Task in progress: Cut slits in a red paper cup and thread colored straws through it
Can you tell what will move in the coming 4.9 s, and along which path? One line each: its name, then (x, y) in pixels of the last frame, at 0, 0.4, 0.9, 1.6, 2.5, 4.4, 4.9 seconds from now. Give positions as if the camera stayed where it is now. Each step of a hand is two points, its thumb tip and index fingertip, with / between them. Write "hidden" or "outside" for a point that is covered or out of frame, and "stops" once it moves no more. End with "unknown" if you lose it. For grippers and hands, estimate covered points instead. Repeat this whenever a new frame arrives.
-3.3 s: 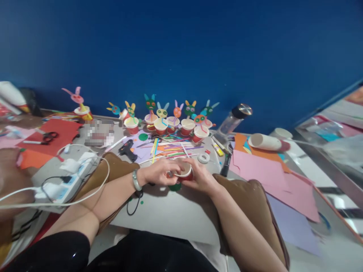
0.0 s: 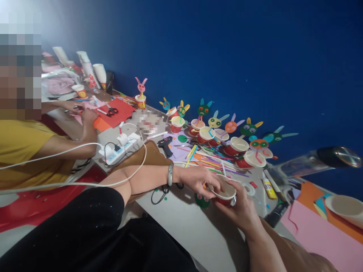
red paper cup: (223, 192) (227, 192) (231, 187) (225, 176) (217, 163) (237, 229) (239, 260)
left hand: (213, 197)/(212, 197) (212, 194)/(217, 192) (224, 208)/(232, 167) (224, 189)/(226, 171) (224, 178)/(223, 162) (227, 228)/(241, 214) (222, 261)/(247, 254)
right hand: (216, 196)/(224, 180) (218, 195)/(228, 179) (214, 188)/(240, 181) (231, 187)/(242, 172) (199, 199)/(203, 195) unknown

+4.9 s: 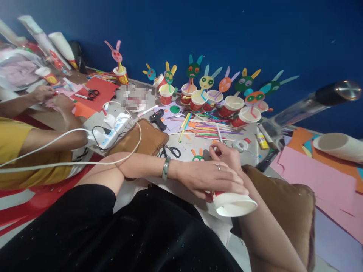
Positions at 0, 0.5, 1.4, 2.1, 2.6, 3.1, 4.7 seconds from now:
red paper cup: (231, 201) (214, 141) (205, 140) (213, 127) (200, 117) (203, 119) (203, 116)
brown cushion: (281, 215) (281, 215) (281, 215) (281, 215) (281, 215) hidden (273, 210)
brown cushion: (139, 144) (139, 144) (139, 144) (140, 149) (139, 156) stops
left hand: (217, 204)/(239, 195) (216, 153)/(221, 127) (212, 146)/(213, 131) (219, 138)/(216, 121) (206, 122)/(206, 112) (207, 117)/(203, 114) (205, 116)/(203, 114)
right hand: (210, 147)/(210, 149) (208, 148)/(208, 150) (246, 165)/(241, 167) (138, 171)/(138, 168) (215, 183)/(218, 172) unknown

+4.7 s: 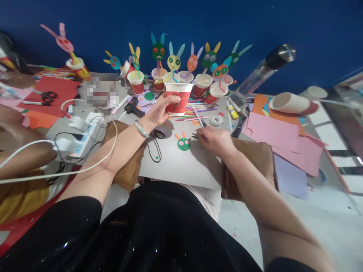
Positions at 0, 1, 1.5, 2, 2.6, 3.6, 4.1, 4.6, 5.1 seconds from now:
red paper cup: (178, 97) (195, 109) (190, 107) (168, 85) (169, 84) (188, 122) (197, 121) (196, 119) (195, 119)
bunch of yellow and blue straws: (164, 105) (164, 105) (164, 105) hidden hidden (212, 100) (240, 88) (235, 95) (216, 110)
left hand: (179, 97)/(177, 95) (200, 116)/(200, 101) (196, 112)/(192, 96) (163, 72)/(168, 75) (162, 67)/(179, 80) (181, 122)/(202, 125) (200, 132)/(202, 110) (201, 129)/(198, 105) (204, 128)/(199, 109)
right hand: (198, 134)/(196, 133) (209, 133)/(211, 134) (210, 133)/(211, 134) (305, 89)/(262, 106) (233, 93)/(217, 100) (209, 108)/(205, 102) (231, 95)/(238, 94) (220, 102)/(219, 105) (203, 112)/(203, 114)

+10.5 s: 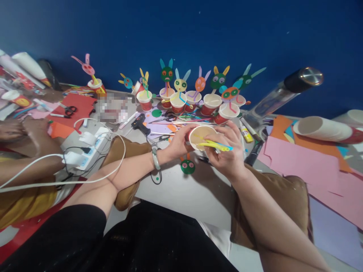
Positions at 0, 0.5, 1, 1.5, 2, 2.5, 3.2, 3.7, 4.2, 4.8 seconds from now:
red paper cup: (201, 138) (201, 139) (203, 137) (204, 139) (203, 140) (209, 137) (207, 140) (207, 140) (206, 140) (200, 142)
bunch of yellow and blue straws: (216, 145) (218, 144) (224, 137) (224, 144) (225, 141) (238, 140) (229, 148) (232, 147) (226, 149) (219, 152)
left hand: (204, 148)/(201, 128) (205, 149)/(200, 129) (203, 151)/(200, 130) (204, 150)/(199, 130) (203, 151)/(200, 131) (202, 137)/(200, 130) (199, 129)/(196, 135) (198, 131)/(197, 135) (198, 133)/(198, 137) (201, 130)/(197, 135)
right hand: (203, 142)/(201, 139) (203, 141)/(202, 140) (206, 137)/(207, 136) (204, 139)/(207, 143) (205, 138)/(206, 143) (214, 137)/(210, 139) (209, 141)/(209, 145) (210, 141)/(205, 142) unknown

